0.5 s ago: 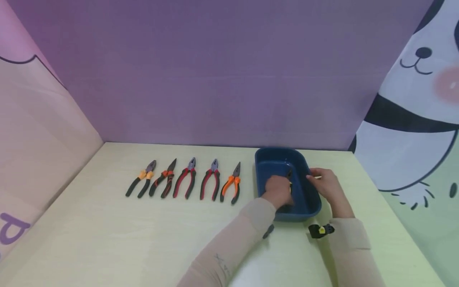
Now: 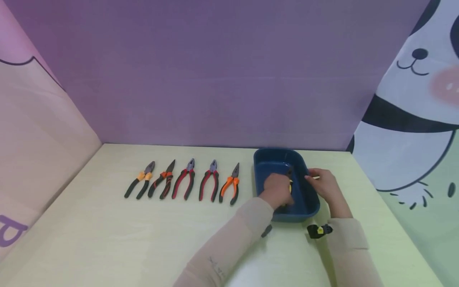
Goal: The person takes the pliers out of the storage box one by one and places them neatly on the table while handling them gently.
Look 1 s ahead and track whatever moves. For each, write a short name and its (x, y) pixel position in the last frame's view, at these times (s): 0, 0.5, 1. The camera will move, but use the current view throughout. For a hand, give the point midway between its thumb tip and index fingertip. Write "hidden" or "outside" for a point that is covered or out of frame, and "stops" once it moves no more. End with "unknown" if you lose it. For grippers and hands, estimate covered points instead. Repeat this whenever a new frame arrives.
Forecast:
yellow and black needle-nose pliers: (290, 182) (288, 177) (279, 173)
left hand: (290, 197) (288, 193) (277, 190)

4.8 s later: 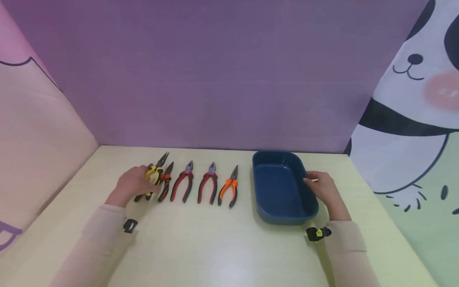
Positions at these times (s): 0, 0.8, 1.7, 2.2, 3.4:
yellow and black needle-nose pliers: (154, 171) (133, 176) (119, 180) stops
left hand: (154, 182) (131, 186) (117, 188) stops

